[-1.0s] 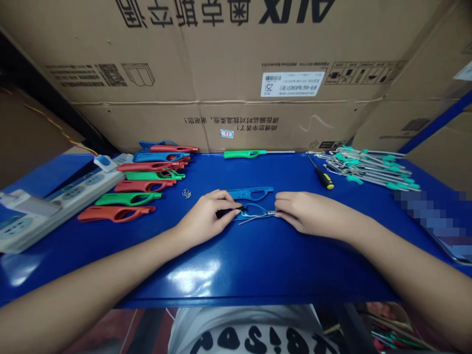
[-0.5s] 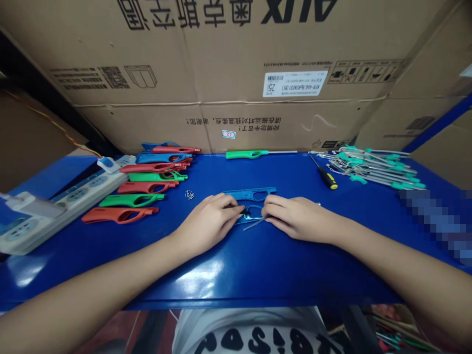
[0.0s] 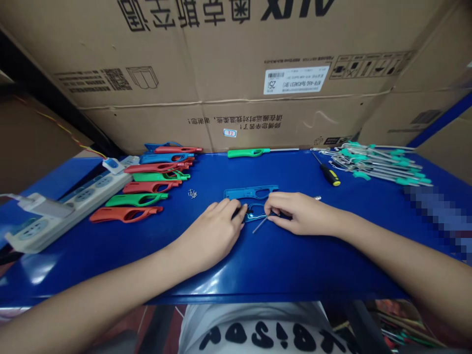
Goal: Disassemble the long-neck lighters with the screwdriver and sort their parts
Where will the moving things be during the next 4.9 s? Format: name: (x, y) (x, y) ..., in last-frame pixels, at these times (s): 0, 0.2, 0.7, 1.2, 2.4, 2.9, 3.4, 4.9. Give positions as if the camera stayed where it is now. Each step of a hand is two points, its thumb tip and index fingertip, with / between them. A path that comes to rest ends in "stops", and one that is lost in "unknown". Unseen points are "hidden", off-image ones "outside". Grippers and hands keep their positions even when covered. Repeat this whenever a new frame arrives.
left hand: (242, 223)/(247, 207) (236, 224)/(248, 206) (232, 225)/(248, 207) (237, 220)/(246, 200) (242, 221)/(253, 211) (233, 222)/(258, 215) stops
right hand: (271, 218)/(270, 218) (272, 219)/(271, 218) (271, 218)/(270, 217) (271, 217)/(271, 216) (274, 222)/(274, 218) (273, 216)/(269, 211) (272, 215)/(265, 212) (271, 217)/(262, 214)

